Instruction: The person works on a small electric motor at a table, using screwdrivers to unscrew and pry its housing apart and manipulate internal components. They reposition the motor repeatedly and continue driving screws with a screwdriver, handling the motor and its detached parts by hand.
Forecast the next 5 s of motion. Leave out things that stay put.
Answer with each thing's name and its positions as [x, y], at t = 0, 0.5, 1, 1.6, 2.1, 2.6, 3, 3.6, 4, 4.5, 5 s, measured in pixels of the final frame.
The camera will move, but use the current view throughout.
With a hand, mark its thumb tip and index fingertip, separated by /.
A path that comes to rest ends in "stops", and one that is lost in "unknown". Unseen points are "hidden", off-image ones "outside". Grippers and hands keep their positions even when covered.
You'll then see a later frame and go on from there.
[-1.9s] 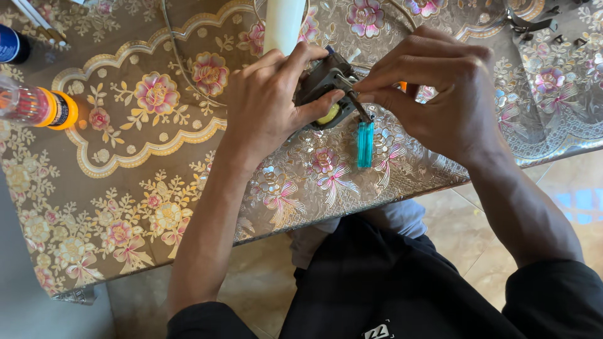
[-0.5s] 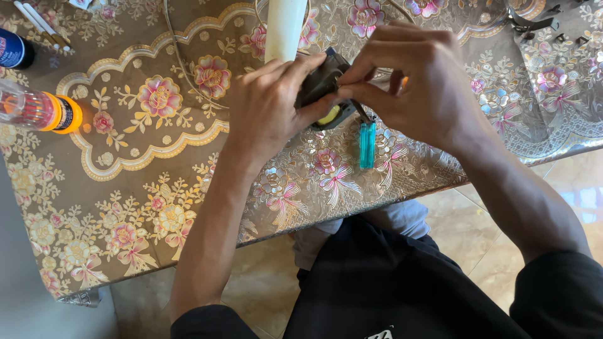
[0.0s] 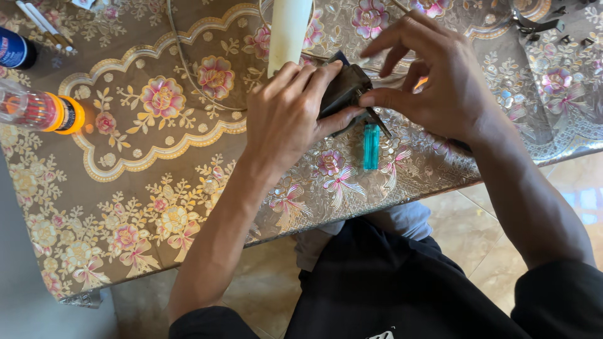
orange and red screwdriver: [421, 82] [421, 82] [422, 76] [426, 115] [427, 116] [424, 116] [421, 117] [419, 117] [416, 122] stops
left hand: [356, 111]/[333, 64] [360, 126]/[331, 70] [354, 120]/[336, 77] [356, 122]/[333, 79] stops
right hand: [363, 98]/[367, 57] [368, 99]/[348, 64] [416, 96]/[412, 74] [409, 129]/[422, 114] [407, 130]/[422, 116] [409, 130]/[422, 117] [408, 128]/[417, 117] [412, 124]/[424, 118] [398, 130]/[425, 119] [403, 128]/[420, 123] [405, 131]/[426, 126]

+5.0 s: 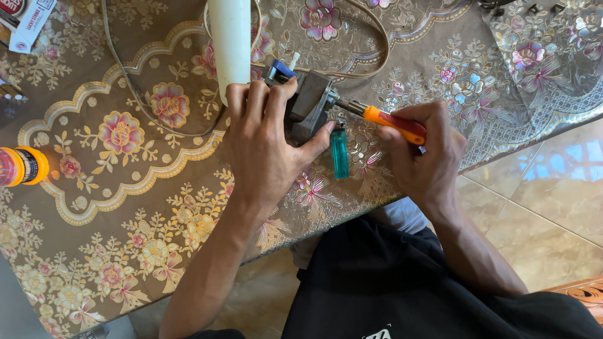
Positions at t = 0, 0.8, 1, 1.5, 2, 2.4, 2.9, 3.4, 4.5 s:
right hand: [382, 124]/[404, 116] [401, 118]/[415, 109] [404, 135]/[428, 107] [406, 133]/[421, 106] [401, 123]/[421, 113] [405, 130]/[426, 115] [402, 136]/[424, 114] [403, 121]/[412, 112] [402, 123]/[423, 113]

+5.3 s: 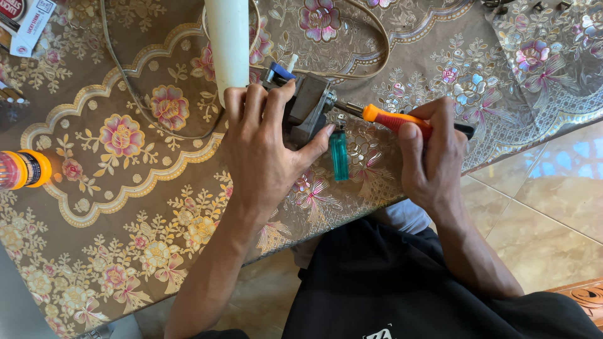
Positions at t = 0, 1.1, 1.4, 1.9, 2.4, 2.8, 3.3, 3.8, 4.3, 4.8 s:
right hand: [408, 122]/[417, 118] [406, 135]/[427, 115] [403, 129]/[423, 114] [404, 122]/[417, 119] [402, 121]/[413, 125] [409, 125]/[420, 114] [407, 131]/[424, 116] [403, 117]/[413, 120] [403, 128]/[418, 114] [406, 137]/[424, 114]

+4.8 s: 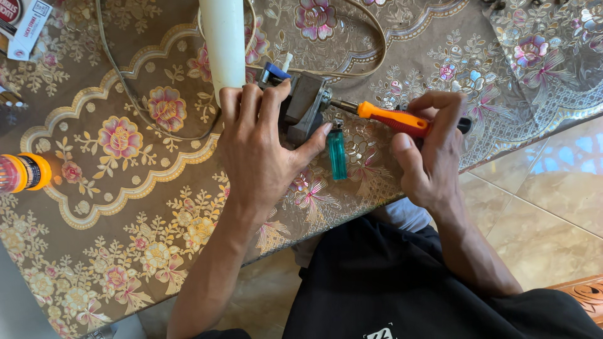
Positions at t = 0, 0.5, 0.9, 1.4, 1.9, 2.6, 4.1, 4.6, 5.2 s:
right hand: [407, 134]/[425, 111] [407, 134]/[421, 105] [405, 120]/[415, 115] [400, 126]/[420, 106] [388, 122]/[405, 119] [392, 122]/[404, 118] [394, 118]/[401, 122] [397, 121]/[413, 112] [394, 123]/[412, 108]

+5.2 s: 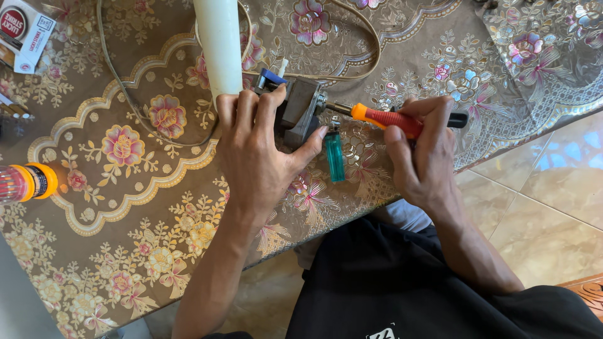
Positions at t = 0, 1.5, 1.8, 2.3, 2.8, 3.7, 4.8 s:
black-handled screwdriver: [438, 118] [438, 118] [438, 118] [436, 105] [436, 111] stops
right hand: [394, 124]/[411, 109] [385, 120]/[410, 106] [382, 121]/[404, 115] [395, 121]/[411, 107] [400, 136]/[414, 111] [392, 120]/[411, 107] [388, 119]/[403, 113]

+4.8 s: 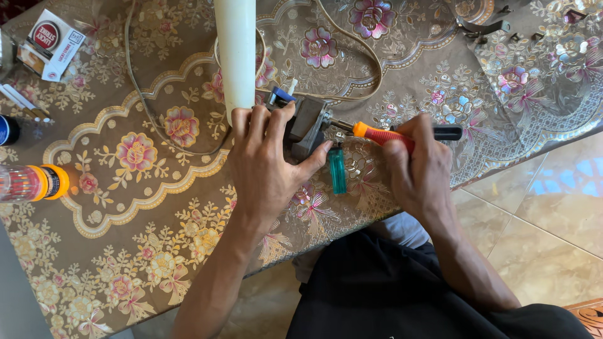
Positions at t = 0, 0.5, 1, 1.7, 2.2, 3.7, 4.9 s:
right hand: [389, 139]/[403, 134] [391, 141]/[399, 137] [396, 134]/[403, 128] [376, 140]/[395, 135] [383, 141]/[406, 126] [390, 130]/[400, 131] [384, 139]/[400, 127]

